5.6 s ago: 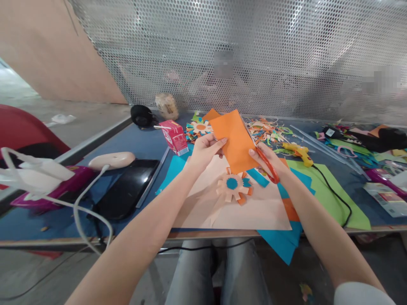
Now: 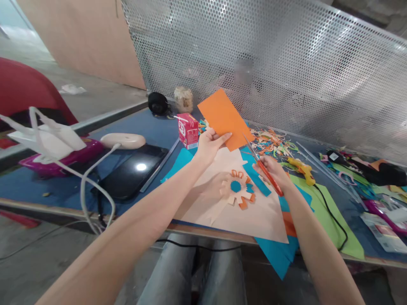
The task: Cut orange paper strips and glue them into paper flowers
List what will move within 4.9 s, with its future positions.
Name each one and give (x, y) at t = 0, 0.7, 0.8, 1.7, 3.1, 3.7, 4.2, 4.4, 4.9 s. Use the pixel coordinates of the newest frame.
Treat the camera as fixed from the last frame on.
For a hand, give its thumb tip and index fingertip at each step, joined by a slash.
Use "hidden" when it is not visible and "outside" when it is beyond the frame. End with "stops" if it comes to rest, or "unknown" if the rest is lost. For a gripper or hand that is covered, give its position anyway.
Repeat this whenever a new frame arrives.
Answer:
orange paper sheet: (225, 119) (224, 118) (224, 118) (225, 120) (226, 122) (229, 122) (232, 126) (233, 128) (238, 131)
left hand: (233, 135)/(229, 129) (233, 135)/(228, 129) (232, 135)/(227, 129) (232, 135)/(228, 129) (235, 138)/(231, 132) (236, 139)/(232, 133) (240, 143)/(236, 136) stops

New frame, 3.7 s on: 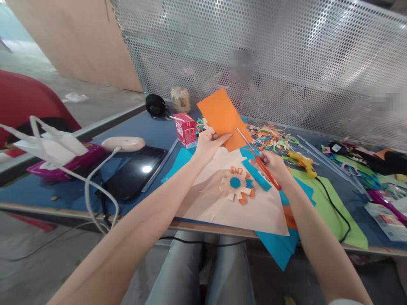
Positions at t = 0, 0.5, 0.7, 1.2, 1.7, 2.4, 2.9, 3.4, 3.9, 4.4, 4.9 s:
red-handled scissors: (258, 158) (257, 157) (257, 157) (257, 157) (257, 157) (258, 158) (259, 157) (260, 156) (261, 154) (271, 149) (266, 153)
orange paper sheet: (224, 119) (227, 123) (229, 125) (235, 127) (236, 131) (241, 136) (245, 142) (247, 149) (248, 154) (224, 151) (220, 161)
left hand: (232, 136)/(228, 130) (236, 139)/(232, 133) (236, 140)/(232, 134) (236, 138)/(233, 134) (233, 135)/(228, 136) (238, 140)/(234, 140) (242, 144)/(237, 144) (246, 149)/(241, 149) (248, 153)/(244, 152) (218, 148)/(219, 143) (247, 170)/(249, 160)
right hand: (248, 162)/(262, 164) (248, 162)/(260, 164) (248, 160)/(260, 163) (249, 160)/(261, 163) (248, 160)/(259, 163) (248, 158)/(258, 163) (248, 157)/(257, 162) (251, 155)/(256, 161) (250, 155)/(260, 162) (263, 146)/(267, 152) (257, 151)/(265, 156)

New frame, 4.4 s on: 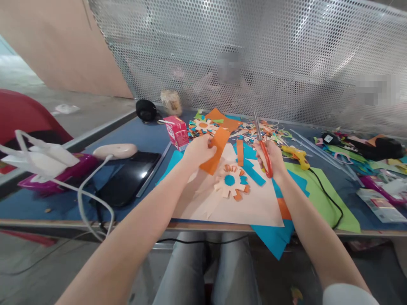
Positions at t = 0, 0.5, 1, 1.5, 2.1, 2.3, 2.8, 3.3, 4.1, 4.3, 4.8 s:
red-handled scissors: (262, 144) (258, 148) (254, 148) (256, 146) (259, 146) (257, 146) (250, 155) stops
orange paper sheet: (216, 150) (213, 160) stops
narrow orange paper strip: (240, 152) (240, 152) (241, 151) (244, 141) (249, 152) (242, 145) (214, 119) (207, 115) (204, 113) stops
left hand: (211, 147)/(212, 143) (242, 167)/(243, 157) (242, 164)/(244, 155) (234, 145)/(234, 141) (247, 158)/(244, 160) (241, 150)/(239, 153) (221, 131)/(220, 132) (214, 126)/(212, 127) (213, 123)/(209, 126) stops
right hand: (254, 142)/(259, 148) (249, 147)/(258, 152) (248, 147)/(256, 153) (249, 147)/(257, 149) (244, 151)/(255, 146) (244, 150)/(253, 148) (241, 159)/(249, 156) (239, 159)/(249, 157) stops

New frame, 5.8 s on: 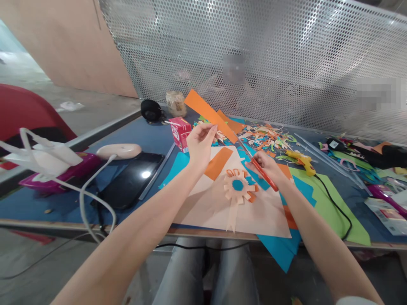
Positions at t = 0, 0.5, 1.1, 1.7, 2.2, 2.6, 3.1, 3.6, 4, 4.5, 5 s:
narrow orange paper strip: (212, 116) (212, 116) (211, 116) (212, 116) (215, 117) (217, 119) (221, 121) (224, 124) stops
left hand: (217, 126)/(214, 128) (219, 126)/(215, 128) (218, 126)/(214, 127) (218, 127)/(214, 128) (222, 128)/(217, 130) (222, 129)/(219, 131) (224, 133)/(222, 133) stops

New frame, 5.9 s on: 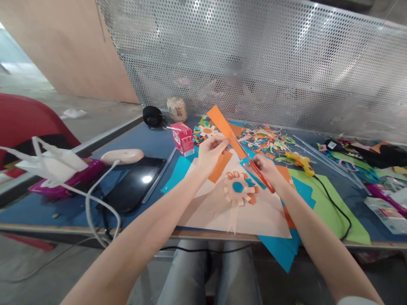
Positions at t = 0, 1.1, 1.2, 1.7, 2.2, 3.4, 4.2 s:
narrow orange paper strip: (227, 131) (228, 133) (227, 133) (230, 135) (228, 136) (230, 139) (236, 143)
left hand: (230, 141)/(228, 142) (228, 139)/(227, 142) (228, 139)/(227, 143) (232, 142)/(229, 145) (226, 135)/(226, 138) (230, 138)/(226, 144) (238, 144)/(231, 150)

